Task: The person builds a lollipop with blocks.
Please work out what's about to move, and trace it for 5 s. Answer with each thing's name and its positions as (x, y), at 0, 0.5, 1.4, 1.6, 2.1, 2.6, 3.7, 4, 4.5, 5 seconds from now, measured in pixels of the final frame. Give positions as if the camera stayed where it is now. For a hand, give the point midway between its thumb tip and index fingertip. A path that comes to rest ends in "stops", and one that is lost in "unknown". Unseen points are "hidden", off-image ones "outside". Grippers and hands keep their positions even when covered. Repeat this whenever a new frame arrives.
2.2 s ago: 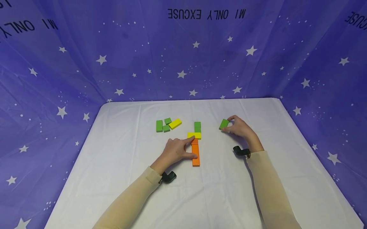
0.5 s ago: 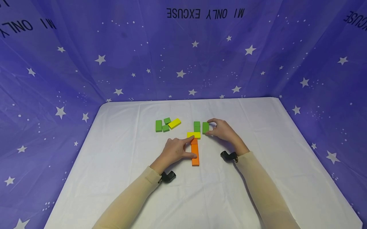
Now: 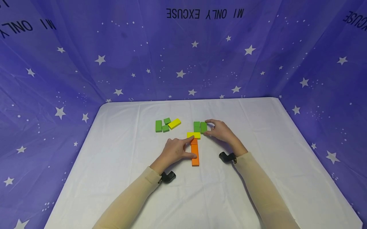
left hand: (195, 148) (195, 148) (195, 148) (195, 148) (195, 147) (195, 147) (193, 144) (187, 136) (170, 127) (164, 128)
right hand: (204, 128) (203, 127) (203, 127) (201, 126) (199, 129) (197, 138) stops

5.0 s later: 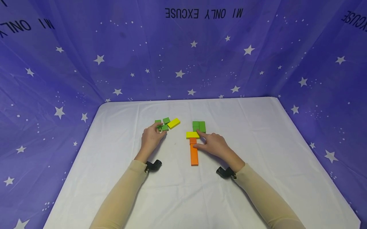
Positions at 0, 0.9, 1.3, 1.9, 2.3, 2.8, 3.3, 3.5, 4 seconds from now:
small green square block: (165, 128) (167, 127) (168, 127) (177, 127) (183, 127) (187, 127) (189, 128) stops
left hand: (163, 128) (163, 129) (164, 128) (172, 128) (179, 129) (184, 128) stops

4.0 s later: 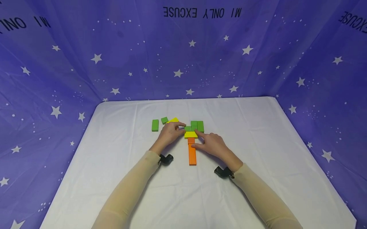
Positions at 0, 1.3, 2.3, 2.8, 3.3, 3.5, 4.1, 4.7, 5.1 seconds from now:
small green square block: (165, 120) (165, 120) (165, 120) (165, 120) (165, 120) (164, 119) (171, 115) (181, 121) (184, 122)
left hand: (184, 129) (181, 123) (165, 119) (161, 120) (161, 120) (160, 119) (167, 117) (178, 122) (181, 123)

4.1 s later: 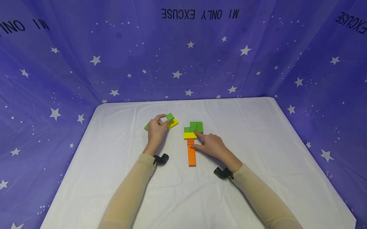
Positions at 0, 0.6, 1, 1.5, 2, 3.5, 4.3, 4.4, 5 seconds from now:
small green square block: (170, 116) (180, 122) (183, 122) (185, 123) stops
left hand: (167, 118) (177, 122) (180, 124) (182, 123) (182, 124) (183, 124) (170, 117) (170, 118) (168, 120)

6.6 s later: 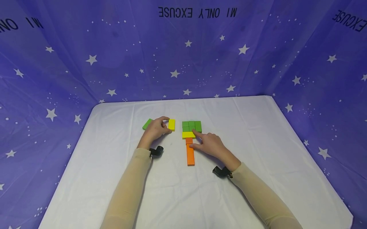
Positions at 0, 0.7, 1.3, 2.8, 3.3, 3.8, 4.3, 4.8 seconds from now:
yellow rectangular block: (171, 125) (174, 120) (178, 117) (186, 117) (187, 118) stops
left hand: (169, 125) (172, 120) (177, 117) (179, 115) (180, 116) stops

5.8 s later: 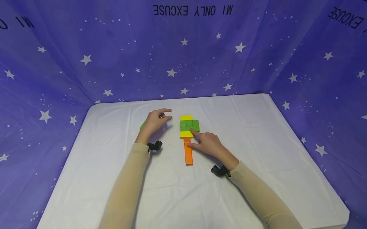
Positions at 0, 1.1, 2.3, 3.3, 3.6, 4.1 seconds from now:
green rectangular block: (143, 126) (147, 124) (152, 124) (168, 121) (173, 123) (176, 126)
left hand: (171, 114) (144, 122) (149, 124) (166, 122) (171, 123) (174, 126)

